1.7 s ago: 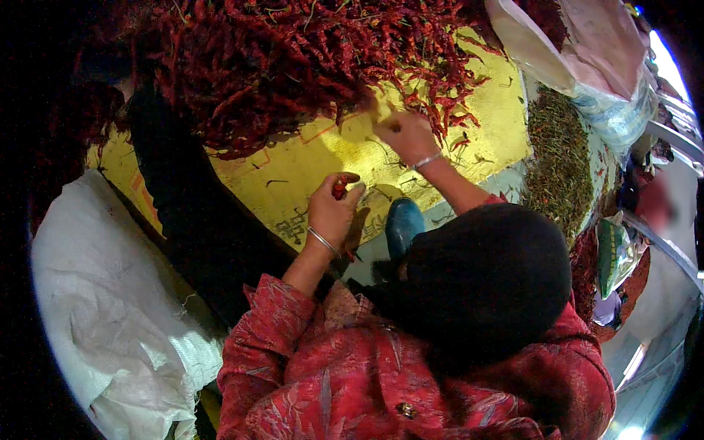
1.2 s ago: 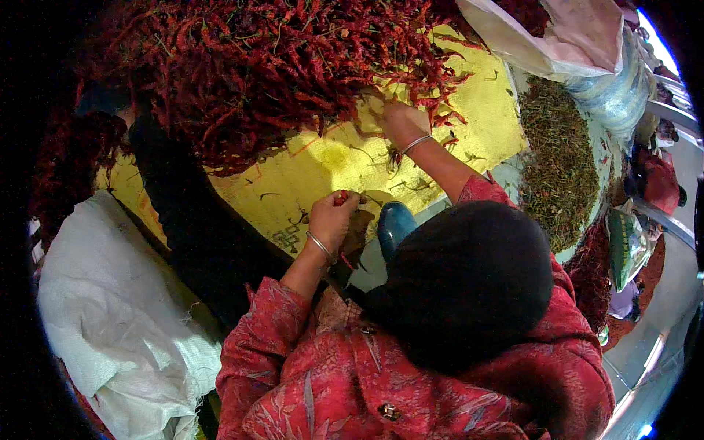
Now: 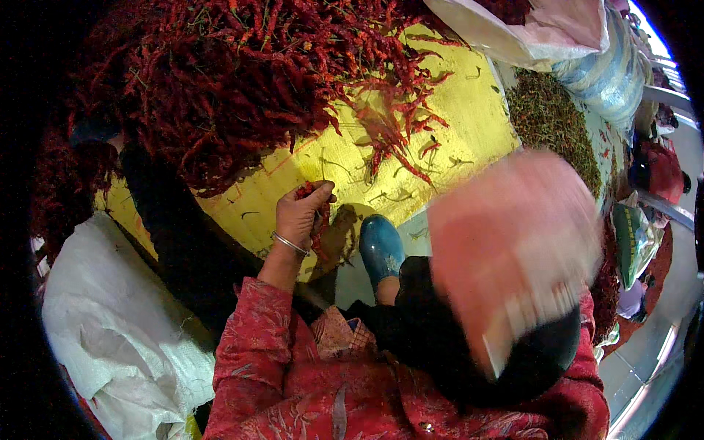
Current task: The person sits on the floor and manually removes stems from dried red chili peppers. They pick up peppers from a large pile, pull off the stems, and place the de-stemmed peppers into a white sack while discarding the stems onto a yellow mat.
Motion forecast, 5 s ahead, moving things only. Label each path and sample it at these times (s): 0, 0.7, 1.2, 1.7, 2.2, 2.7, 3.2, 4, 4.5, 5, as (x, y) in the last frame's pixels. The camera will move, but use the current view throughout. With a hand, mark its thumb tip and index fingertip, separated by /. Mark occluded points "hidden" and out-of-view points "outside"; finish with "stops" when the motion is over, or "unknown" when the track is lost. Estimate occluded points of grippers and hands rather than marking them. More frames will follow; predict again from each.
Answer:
bunch of dried red chilies: (316, 209) (362, 227) (341, 192) (380, 222) (323, 208) (374, 220) (352, 218) (365, 203) (345, 205) (323, 209)
long thin red chili: (411, 166) (411, 166) (411, 166) (411, 166) (370, 213) hidden hidden hidden hidden hidden
left hand: (329, 185)/(327, 186) (378, 222)/(371, 214) (364, 191)/(359, 187) (373, 218)/(382, 206) (343, 205)/(339, 211) (375, 215)/(381, 186) (374, 205)/(372, 203) (391, 208)/(375, 202) (360, 199)/(352, 197) (338, 194)/(334, 202)
right hand: (494, 335)/(459, 300) (379, 212)/(382, 213) (397, 154)/(405, 153) (390, 220)/(390, 221) (388, 157)/(397, 147) (391, 200)/(393, 195) (389, 196)/(384, 201) (384, 191)/(383, 186) (395, 223)/(387, 217) (396, 127)/(392, 121)

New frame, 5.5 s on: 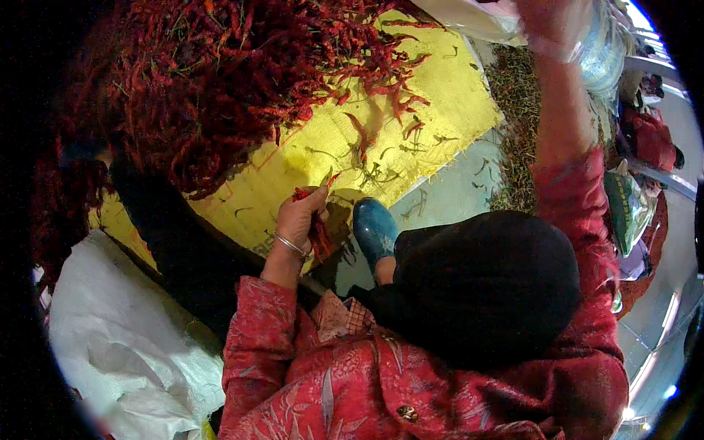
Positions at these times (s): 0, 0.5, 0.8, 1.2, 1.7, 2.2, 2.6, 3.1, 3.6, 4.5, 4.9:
bunch of dried red chilies: (315, 214) (330, 210) (345, 198) (329, 196) (336, 197) (339, 166) (362, 191) (348, 199) (350, 207) (368, 168) (365, 203)
left hand: (329, 186)/(326, 193) (347, 192)/(343, 190) (365, 194)/(357, 181) (334, 174)/(334, 176) (355, 177)/(348, 176) (364, 164)/(357, 155) (376, 198)/(366, 187) (357, 174)/(353, 177) (358, 182)/(358, 183) (367, 164)/(369, 149) (387, 184)/(384, 188)
right hand: outside (371, 155)/(366, 145) (357, 182)/(364, 176) (413, 130)/(419, 121) (411, 115)/(397, 114) (377, 166)/(372, 153) (378, 179)/(379, 178) (405, 131)/(413, 126) outside (381, 166)/(381, 159) (397, 130)/(400, 126)

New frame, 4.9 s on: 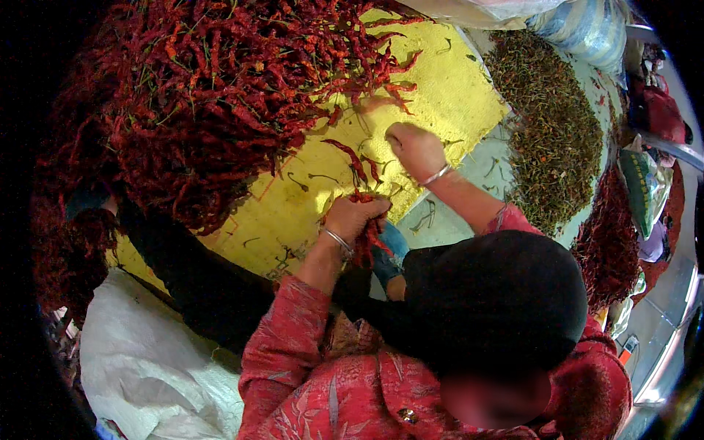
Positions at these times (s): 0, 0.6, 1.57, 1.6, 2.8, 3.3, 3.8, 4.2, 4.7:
bunch of dried red chilies: (366, 225) (351, 220) (325, 236) (329, 238) (330, 236) (322, 233) (328, 207) (251, 240) (277, 250)
left hand: (386, 204)/(385, 207) (367, 198)/(361, 194) (332, 208)/(329, 211) (335, 209)/(332, 213) (336, 205)/(333, 204) (325, 199)/(318, 210) (360, 207)/(346, 199) (258, 213)/(250, 210) (284, 222)/(274, 202)
right hand: (391, 142)/(394, 136) (397, 131)/(395, 125) (386, 170)/(373, 167) (382, 173)/(370, 171) (367, 149)/(365, 143) (376, 144)/(363, 134) (338, 196)/(344, 190) (386, 152)/(384, 136) (338, 203)/(335, 198)

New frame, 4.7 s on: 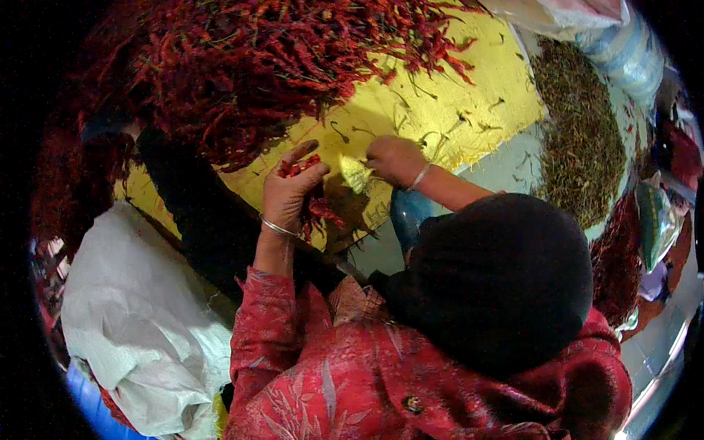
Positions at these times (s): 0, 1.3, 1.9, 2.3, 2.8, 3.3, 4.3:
bunch of dried red chilies: (309, 192) (209, 319) (182, 380) hidden hidden hidden hidden
left hand: (324, 164)/(315, 145) (206, 340)/(190, 291) (159, 373)/(156, 379) unknown
right hand: (373, 163)/(371, 158) (154, 359)/(136, 329) (218, 433)/(223, 416) (191, 247)/(194, 218) (229, 217)/(235, 198) (330, 22)/(345, 5) (455, 8)/outside

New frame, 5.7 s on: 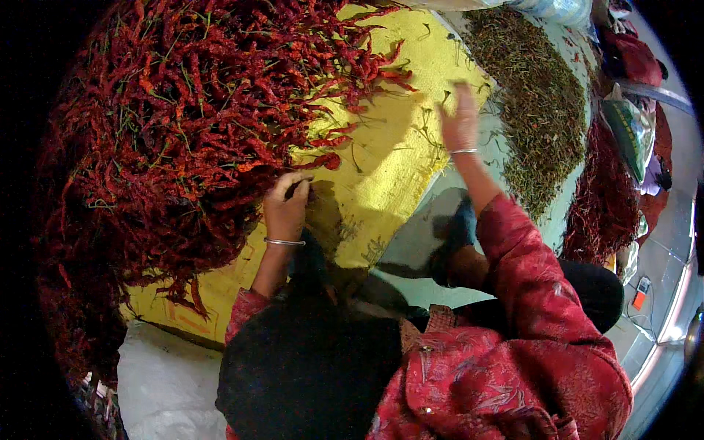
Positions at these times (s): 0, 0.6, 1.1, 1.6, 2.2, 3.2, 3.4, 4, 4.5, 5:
small bunch of dried red chilies: hidden (344, 189) (328, 210) (327, 204) hidden (332, 185) (328, 188) (321, 181) (331, 199) (305, 196)
left hand: (305, 182)/(306, 175) (343, 187)/(346, 180) (336, 192)/(335, 193) (329, 188)/(331, 188) unknown
right hand: (437, 102)/(451, 84) (348, 190)/(348, 201) (337, 211)/(340, 202) (388, 105)/(393, 93) (356, 165)/(349, 162) (380, 112)/(381, 101) (390, 122)/(387, 111) (353, 181)/(349, 180) (349, 191)/(358, 187) (343, 162)/(357, 152)

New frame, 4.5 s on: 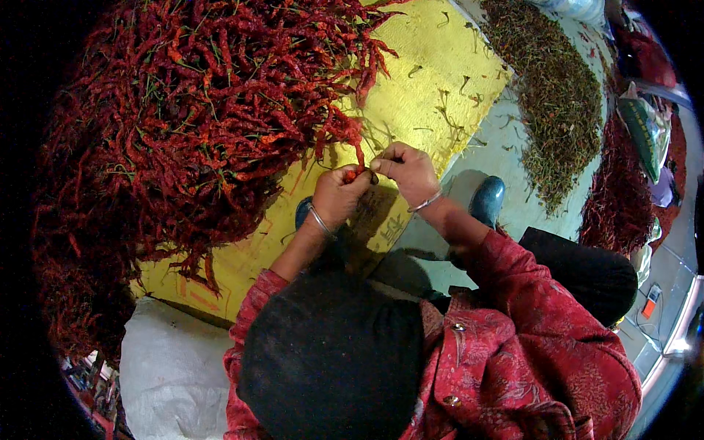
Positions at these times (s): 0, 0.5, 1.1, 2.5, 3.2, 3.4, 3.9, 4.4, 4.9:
small bunch of dried red chilies: (353, 175) (328, 169) (368, 181) (349, 171) (369, 168) (362, 168) (323, 162) (336, 150) (341, 149)
left hand: (367, 174)/(368, 181) (343, 159)/(346, 160) (362, 185)/(360, 177) (370, 173)/(367, 176) (368, 169)/(364, 156) (377, 176)/(368, 175) (351, 157)/(345, 157) (368, 147)/(366, 140) (366, 155)/(366, 153)
right hand: (371, 166)/(380, 163) (366, 140)/(379, 132) (379, 182)/(379, 175) (365, 97)/(381, 99) (389, 162)/(383, 156) (390, 144)/(387, 135) (356, 80)/(372, 76) (367, 176)/(374, 166) (381, 153)/(379, 156)

